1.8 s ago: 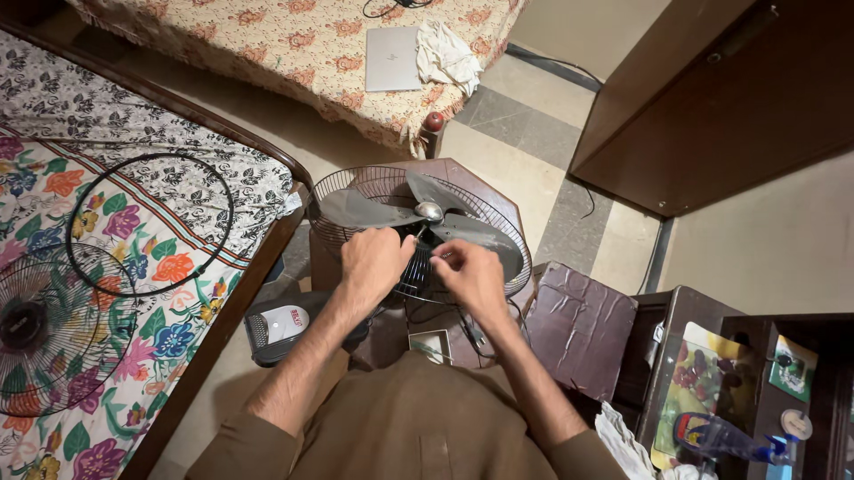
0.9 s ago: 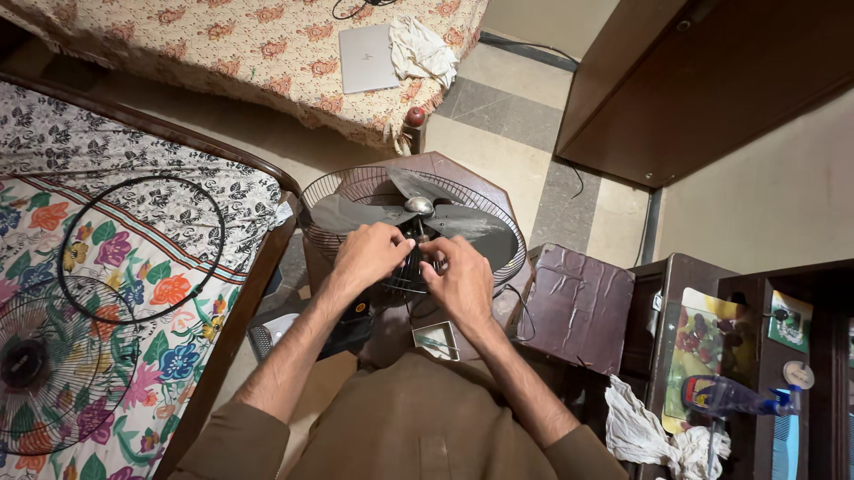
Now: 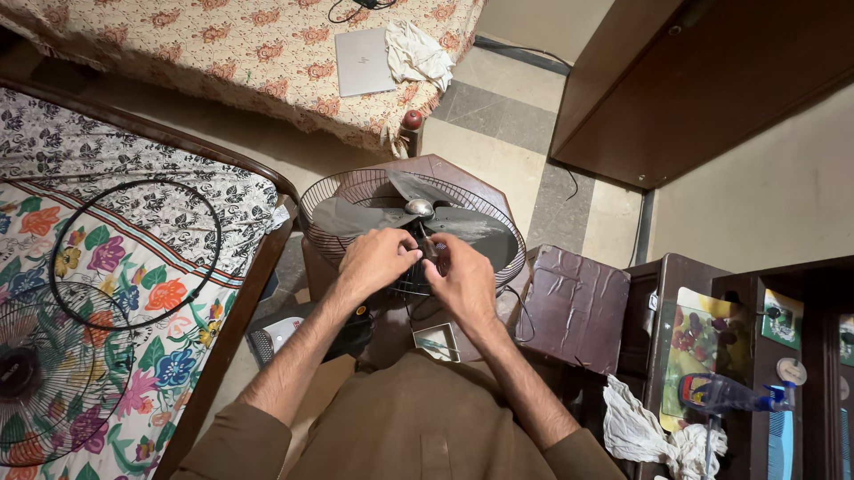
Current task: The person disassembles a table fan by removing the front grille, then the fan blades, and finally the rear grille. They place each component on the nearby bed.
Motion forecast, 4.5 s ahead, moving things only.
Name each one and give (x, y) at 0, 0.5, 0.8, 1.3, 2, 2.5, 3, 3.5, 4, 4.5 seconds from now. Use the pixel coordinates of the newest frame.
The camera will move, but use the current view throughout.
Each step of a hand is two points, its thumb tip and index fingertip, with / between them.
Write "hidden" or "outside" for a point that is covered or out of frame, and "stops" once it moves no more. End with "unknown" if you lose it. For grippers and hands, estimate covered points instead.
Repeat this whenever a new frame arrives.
black three-blade fan propeller: (419, 209) (419, 209) (419, 209) (419, 209) (419, 209) (427, 199) (429, 197) (447, 154) (449, 167) (440, 165)
left hand: (418, 256)/(412, 249) (415, 264)/(426, 230) (416, 261)/(437, 242) (414, 248)/(421, 244) (423, 252)/(424, 231) (383, 206)/(357, 177) (366, 176)/(329, 167) (343, 161)/(314, 149) (323, 183)/(297, 169) (310, 195)/(311, 180)
right hand: (426, 263)/(434, 239) (435, 269)/(424, 249) (440, 274)/(421, 256) (427, 270)/(434, 243) (435, 243)/(442, 233) (494, 165)/(481, 175) (448, 195)/(461, 199) (471, 154)/(476, 158) (473, 170)/(476, 177) (478, 165)/(471, 172)

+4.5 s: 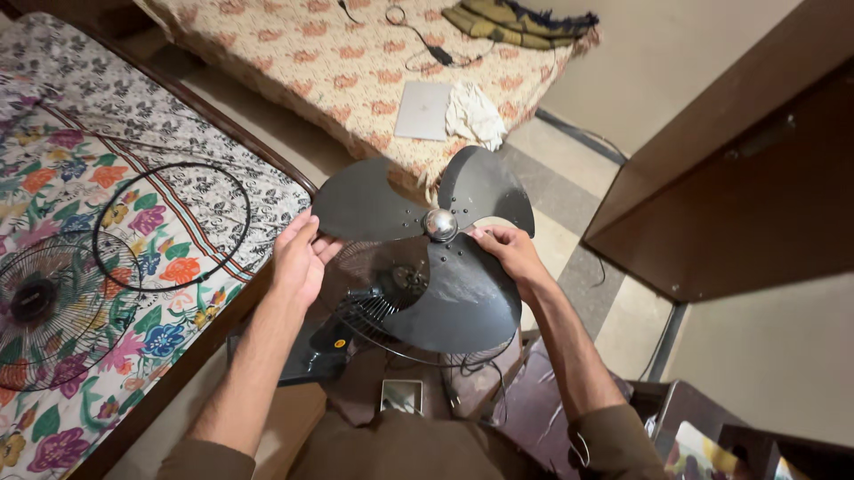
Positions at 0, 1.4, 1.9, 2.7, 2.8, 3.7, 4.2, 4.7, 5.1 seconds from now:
black three-blade fan propeller: (440, 224) (165, 244) (141, 274) (190, 228) (192, 223) (217, 222) stops
small brown-handled screwdriver: hidden (294, 285) (242, 303) (264, 220) (269, 213) (265, 219) (142, 328) outside outside
left hand: (313, 220)/(320, 206) (18, 356)/(21, 330) (7, 380)/(15, 361) (110, 302)/(105, 296) (111, 289)/(114, 287) (161, 284)/(173, 280) (132, 341)/(134, 331) outside outside
right hand: (476, 234)/(469, 239) (270, 300)/(261, 269) (218, 320)/(222, 286) (257, 231)/(252, 216) (262, 223)/(256, 210) (253, 221)/(254, 221) (151, 303)/(152, 307) (70, 361)/(68, 365) (55, 383)/(57, 385)

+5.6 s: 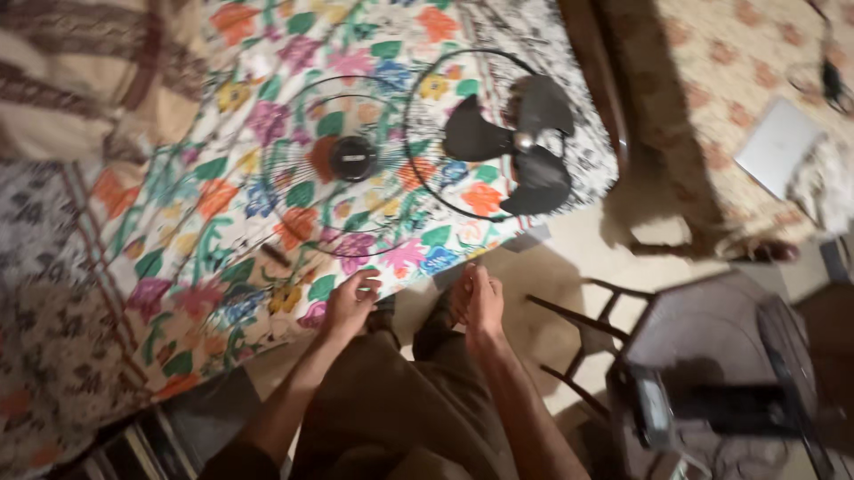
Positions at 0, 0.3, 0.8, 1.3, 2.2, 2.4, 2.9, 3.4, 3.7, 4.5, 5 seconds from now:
black fan body with rear grille: (747, 409) (747, 409) (747, 409) (740, 409) (715, 379) (704, 375) (741, 388) (762, 376) (706, 333) (350, 293) (235, 248)
left hand: (373, 294)/(378, 275) (498, 314)/(508, 299) (675, 395)/(690, 370) (672, 394)/(690, 365) (667, 378)/(670, 353) (653, 375)/(669, 355) (718, 391)/(733, 386) (698, 372)/(686, 342) (643, 345)/(630, 309) (335, 339)/(316, 320) (229, 293)/(202, 289)
right hand: (470, 263)/(471, 288) (594, 314)/(585, 334) (757, 474)/(750, 460) outside (712, 463)/(727, 459) (692, 459)/(711, 460) (732, 466)/(735, 463) outside/(830, 449) outside/(798, 393) (498, 264)/(471, 270) (347, 205)/(334, 211)

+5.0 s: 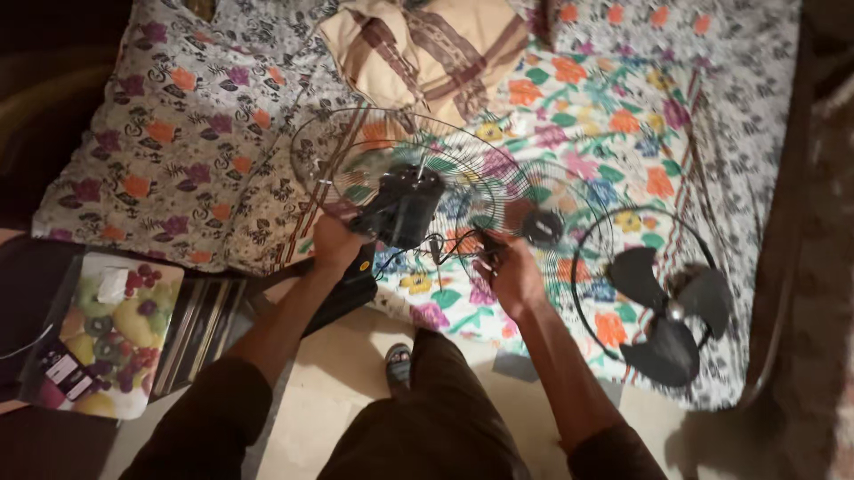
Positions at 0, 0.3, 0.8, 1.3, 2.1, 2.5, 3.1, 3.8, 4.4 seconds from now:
black three-blade fan propeller: (675, 311) (675, 311) (675, 311) (675, 311) (675, 311) (675, 311) (675, 311) (675, 311) (709, 292)
black fan body with rear grille: (403, 207) (380, 194) (369, 192) (365, 174) stops
left hand: (374, 231)/(363, 215) (357, 220)/(345, 204) (334, 214)/(335, 196) (333, 260)/(329, 240) (414, 265)/(423, 248) (455, 254)/(468, 238) (575, 306)/(581, 297) (617, 297)/(618, 290) (613, 314)/(614, 299)
right hand: (508, 236)/(491, 233) (478, 208)/(465, 207) (463, 211)/(454, 203) (480, 207)/(472, 204) (499, 287)/(499, 272) (554, 317)/(554, 302) (674, 378)/(671, 364) (671, 334)/(679, 330) (694, 376)/(693, 369)

